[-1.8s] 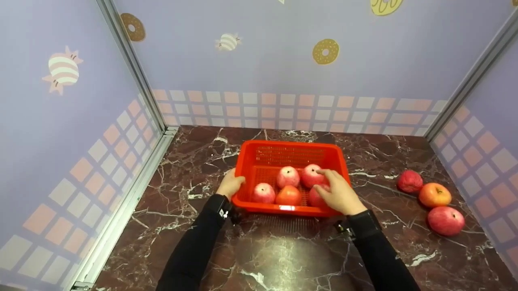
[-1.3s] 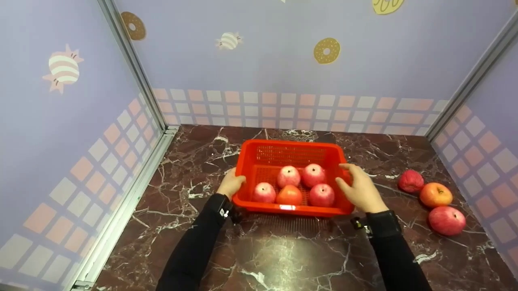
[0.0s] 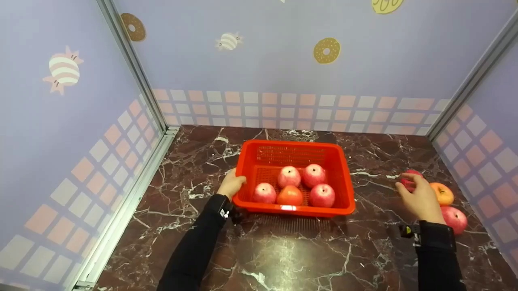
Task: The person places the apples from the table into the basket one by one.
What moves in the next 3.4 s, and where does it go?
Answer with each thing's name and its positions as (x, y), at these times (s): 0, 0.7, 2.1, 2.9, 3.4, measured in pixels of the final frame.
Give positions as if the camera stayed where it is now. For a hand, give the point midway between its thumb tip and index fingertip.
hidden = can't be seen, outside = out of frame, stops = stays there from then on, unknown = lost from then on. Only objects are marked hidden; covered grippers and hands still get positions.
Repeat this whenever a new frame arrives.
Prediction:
right hand: (396, 175) (424, 179) (438, 195) (438, 202) (441, 204)

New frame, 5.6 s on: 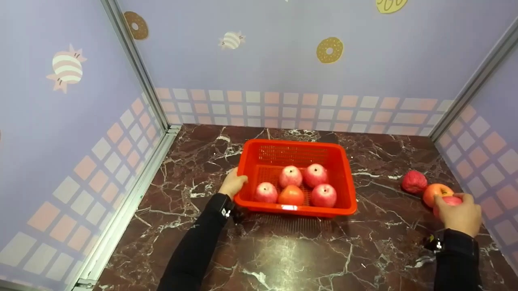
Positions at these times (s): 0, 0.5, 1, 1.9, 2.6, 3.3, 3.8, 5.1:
pinkish-red apple: hidden hidden (437, 194) (421, 183) (407, 177) (389, 170) (371, 164) (333, 151)

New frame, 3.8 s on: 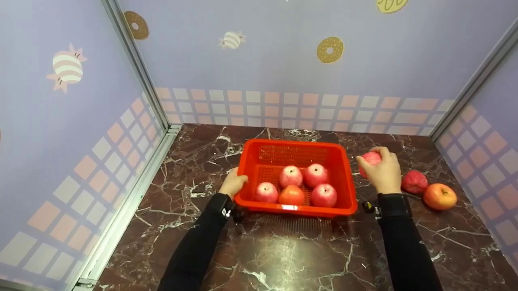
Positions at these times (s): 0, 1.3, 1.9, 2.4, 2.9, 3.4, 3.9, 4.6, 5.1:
pinkish-red apple: (372, 164) (333, 151) (309, 149) (293, 151) (276, 155) (267, 161) (263, 167) (268, 171) (269, 173)
right hand: (362, 151) (323, 140) (297, 141) (282, 144) (265, 151) (257, 157) (252, 166) (258, 170) (261, 170)

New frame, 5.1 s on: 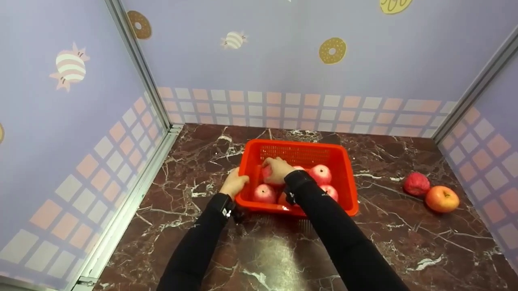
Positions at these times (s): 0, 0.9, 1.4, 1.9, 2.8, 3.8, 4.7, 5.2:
right hand: (262, 171) (263, 171) (266, 167) (272, 162) (294, 151) (341, 142) (378, 155) (402, 163)

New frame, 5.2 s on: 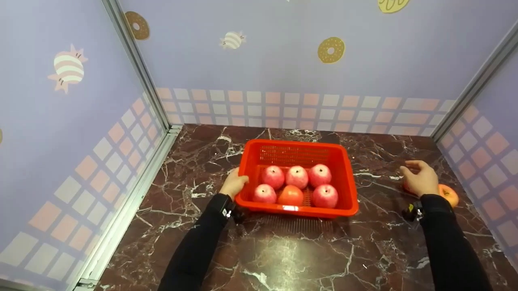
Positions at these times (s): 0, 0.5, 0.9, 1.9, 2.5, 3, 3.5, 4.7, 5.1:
orange-yellow apple: (444, 197) (444, 197) (444, 197) (440, 198) (440, 201) (441, 202) (443, 202) (440, 189) (434, 182)
right hand: (401, 161) (421, 168) (429, 175) (429, 186) (432, 190) (433, 191) (435, 192) (430, 177) (424, 170)

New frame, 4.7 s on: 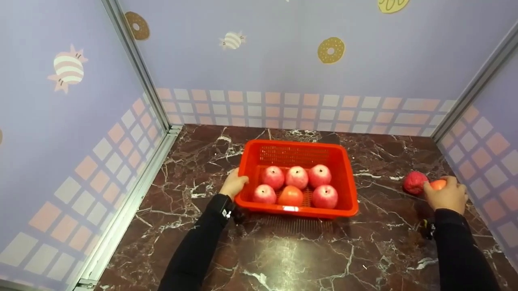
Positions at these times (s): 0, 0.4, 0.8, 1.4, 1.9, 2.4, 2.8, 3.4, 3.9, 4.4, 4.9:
orange-yellow apple: (440, 190) (435, 182) (423, 176) (407, 169) (388, 166) (366, 172) (348, 183) (326, 192) (315, 195) (311, 195) (307, 197)
right hand: (430, 177) (424, 171) (414, 165) (398, 159) (376, 157) (356, 164) (337, 175) (317, 184) (306, 188) (300, 189) (296, 187)

